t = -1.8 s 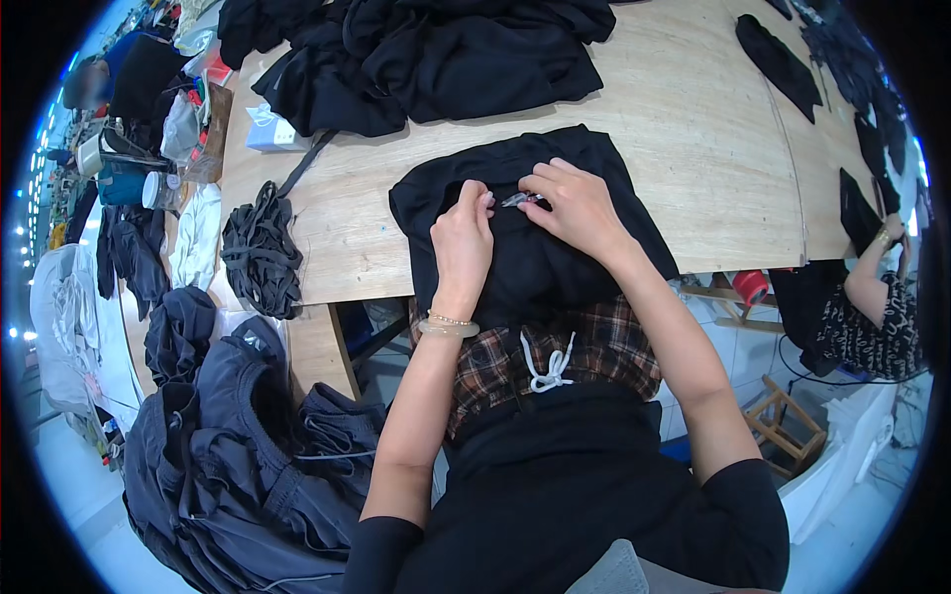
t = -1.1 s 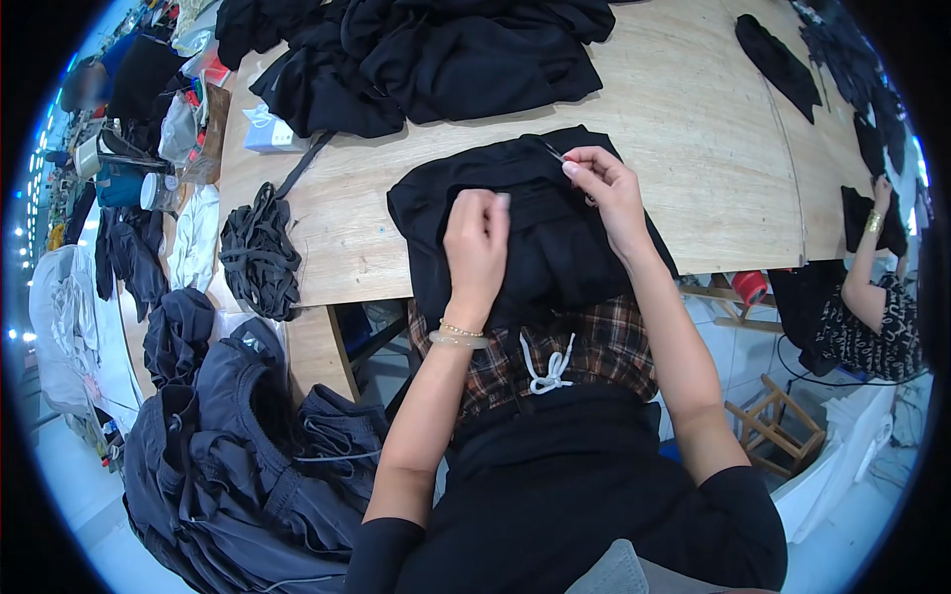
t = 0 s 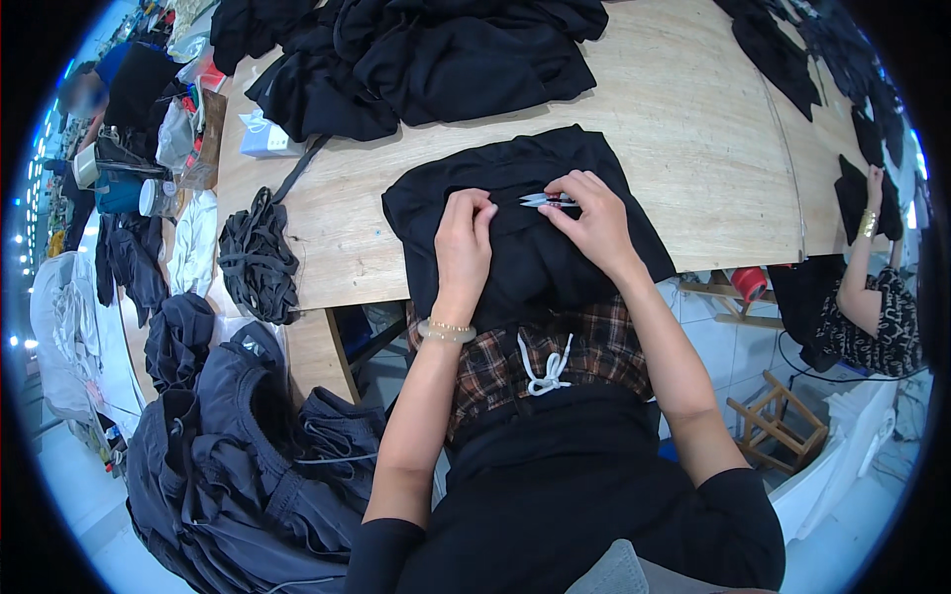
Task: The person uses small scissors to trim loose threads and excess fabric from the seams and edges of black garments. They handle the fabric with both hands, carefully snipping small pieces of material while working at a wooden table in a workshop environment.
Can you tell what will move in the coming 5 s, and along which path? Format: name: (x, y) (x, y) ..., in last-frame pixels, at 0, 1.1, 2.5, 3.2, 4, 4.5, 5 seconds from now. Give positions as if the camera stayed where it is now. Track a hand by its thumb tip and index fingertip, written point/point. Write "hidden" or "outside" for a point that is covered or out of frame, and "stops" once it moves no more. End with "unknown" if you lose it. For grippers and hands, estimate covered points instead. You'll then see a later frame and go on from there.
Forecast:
small red thread snips: (548, 200) (541, 206) (555, 200) (545, 196) (535, 196) stops
left hand: (490, 207)/(485, 199) (494, 231)/(483, 230) (504, 241)/(490, 231) (490, 196)/(488, 199) (496, 188)/(475, 182) stops
right hand: (546, 209)/(555, 194) (536, 218)/(544, 196) (557, 174)/(549, 162) (541, 205)/(551, 190) (531, 203)/(541, 191) (529, 202)/(539, 191) (524, 201)/(532, 191)

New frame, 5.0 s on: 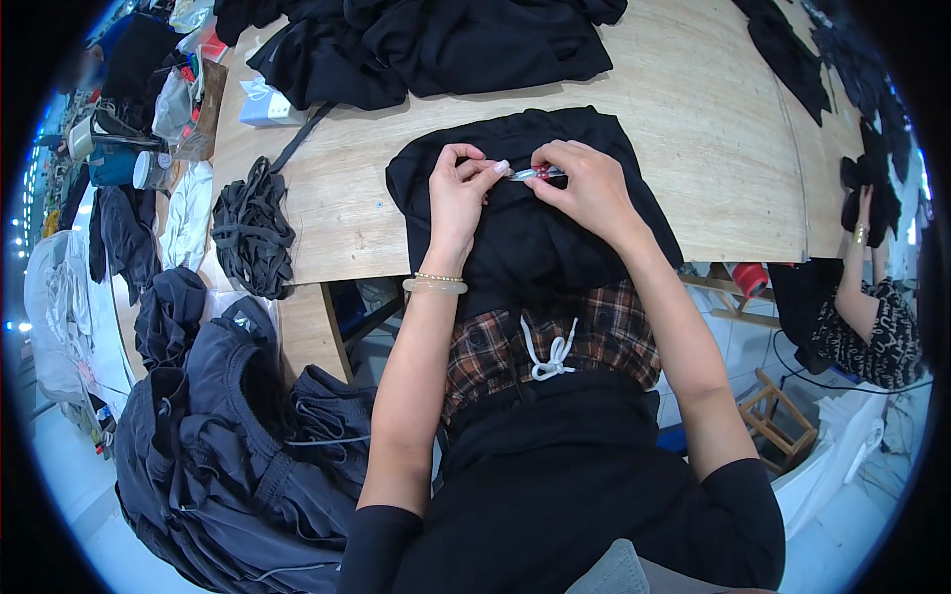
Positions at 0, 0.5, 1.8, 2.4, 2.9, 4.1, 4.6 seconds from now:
left hand: (502, 161)/(482, 154) (503, 161)/(482, 154) (497, 196)/(497, 185) (496, 194)/(494, 185) (488, 189)/(486, 184) stops

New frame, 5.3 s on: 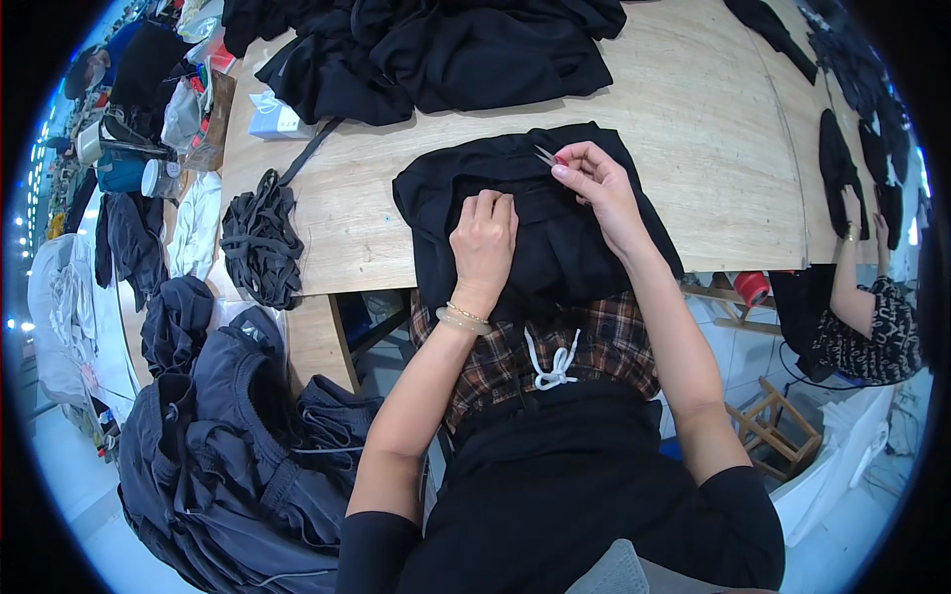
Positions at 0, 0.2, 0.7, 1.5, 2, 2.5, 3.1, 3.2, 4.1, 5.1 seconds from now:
small red thread snips: (559, 162) (557, 171) (530, 193) (566, 179) (538, 192) (553, 209) (611, 198) (605, 208) (599, 195) (609, 208)
left hand: (511, 206)/(509, 199) (501, 200)/(499, 195) (497, 199)/(495, 194) (517, 230)/(511, 223) (527, 237)/(525, 223) (522, 224)/(520, 238) (532, 229)/(529, 215) (536, 234)/(535, 217) (535, 234)/(548, 224) (534, 231)/(549, 237)
right hand: (556, 168)/(559, 163) (550, 174)/(557, 169) (533, 198)/(537, 188) (560, 187)/(570, 175) (546, 195)/(541, 180) (553, 212)/(545, 190) (581, 195)/(590, 190) (570, 211)/(577, 191) (574, 193)/(580, 188) (592, 228)/(626, 202)

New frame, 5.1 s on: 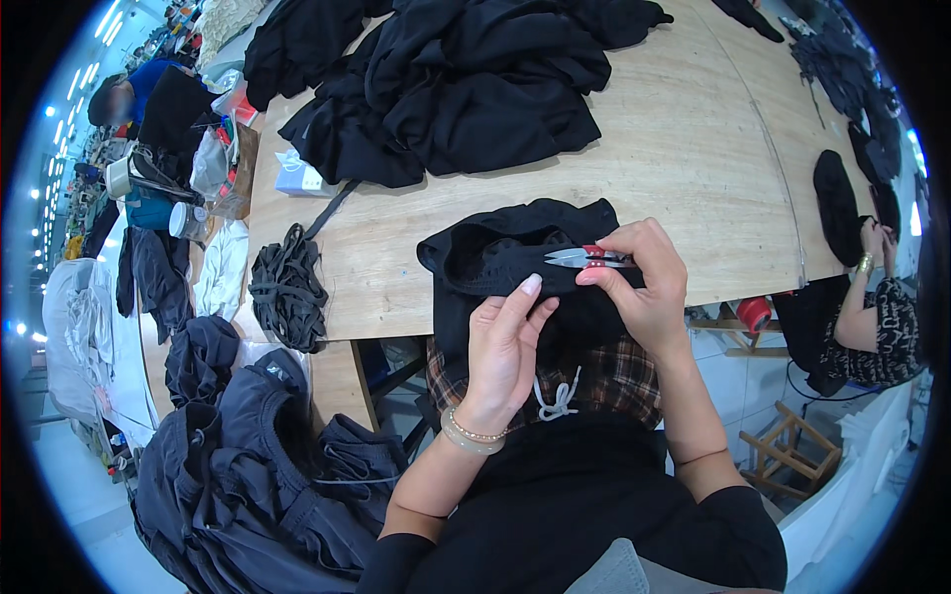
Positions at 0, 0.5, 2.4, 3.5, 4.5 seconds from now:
small red thread snips: (588, 257) (553, 264) (575, 258) (567, 321) (553, 271)
left hand: (527, 281)/(539, 286) (551, 288)/(549, 270) (458, 279)/(484, 276) (482, 272)/(487, 265) (492, 277)/(500, 265)
right hand: (575, 275)/(602, 250) (535, 278)/(543, 254) (537, 252)/(545, 229) (562, 345)/(564, 315) (544, 290)/(566, 257)

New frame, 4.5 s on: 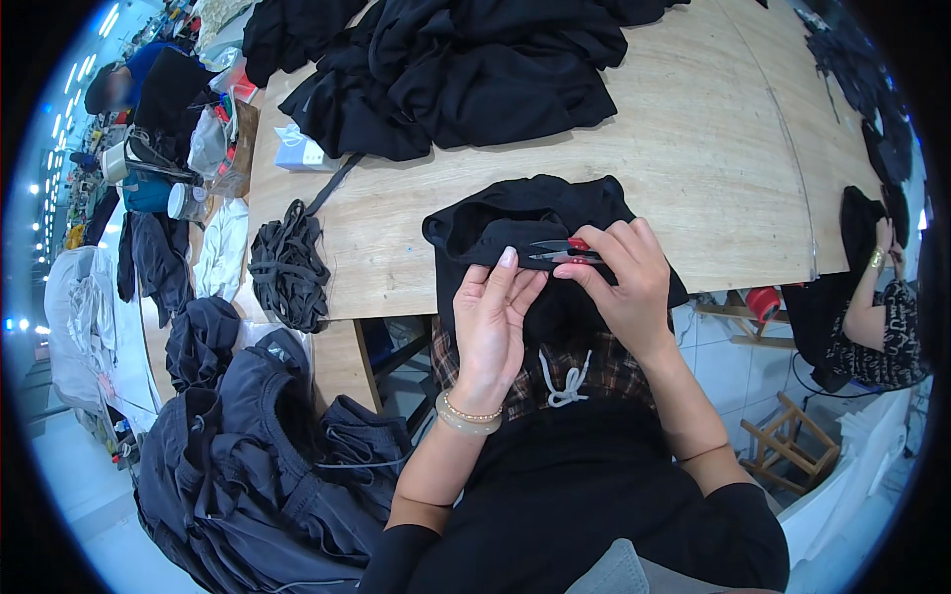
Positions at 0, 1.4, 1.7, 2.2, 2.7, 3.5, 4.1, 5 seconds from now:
small red thread snips: (569, 251) (570, 285) (609, 240) (577, 256) (584, 256) (555, 273) (542, 245) (601, 249)
left hand: (504, 255)/(513, 243) (500, 250)/(507, 247) (500, 252)/(507, 248) (506, 255)/(514, 247) (508, 254)/(518, 247) (518, 258)/(524, 246) (542, 259)/(532, 234) (541, 257)/(531, 232)
right hand: (559, 271)/(583, 237) (550, 271)/(552, 265) (593, 259)/(605, 232) (571, 272)/(589, 240) (574, 273)/(593, 239) (559, 257)/(556, 237) (549, 238)/(562, 231) (589, 261)/(612, 238)

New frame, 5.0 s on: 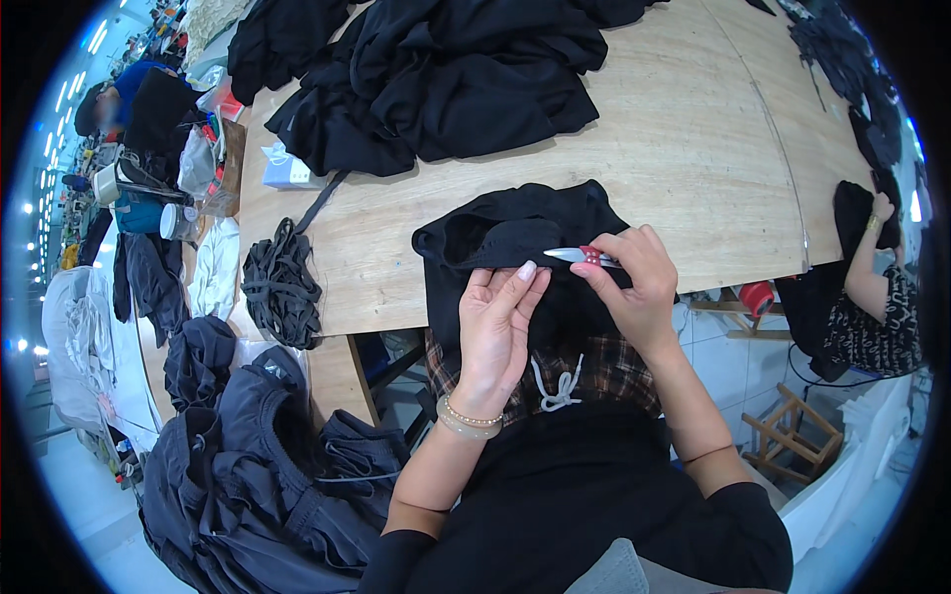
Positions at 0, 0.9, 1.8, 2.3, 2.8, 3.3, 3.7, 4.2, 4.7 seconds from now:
small red thread snips: (585, 255) (580, 221) (590, 174) (554, 218) (541, 242) (535, 243) (634, 191) (550, 255) (653, 175)
left hand: (526, 267)/(516, 242) (534, 277)/(525, 251) (499, 281)/(489, 250) (493, 277)/(488, 252) (496, 282)/(500, 252) (497, 283)/(501, 257) (460, 310)/(478, 323) (455, 264)/(443, 272) (377, 255)/(395, 245)
right hand: (575, 268)/(596, 244) (544, 254)/(559, 223) (562, 189)/(557, 195) (547, 230)/(557, 217) (535, 257)/(546, 239) (529, 255)/(541, 239) (615, 200)/(615, 208) (550, 253)/(567, 243) (635, 184)/(625, 181)

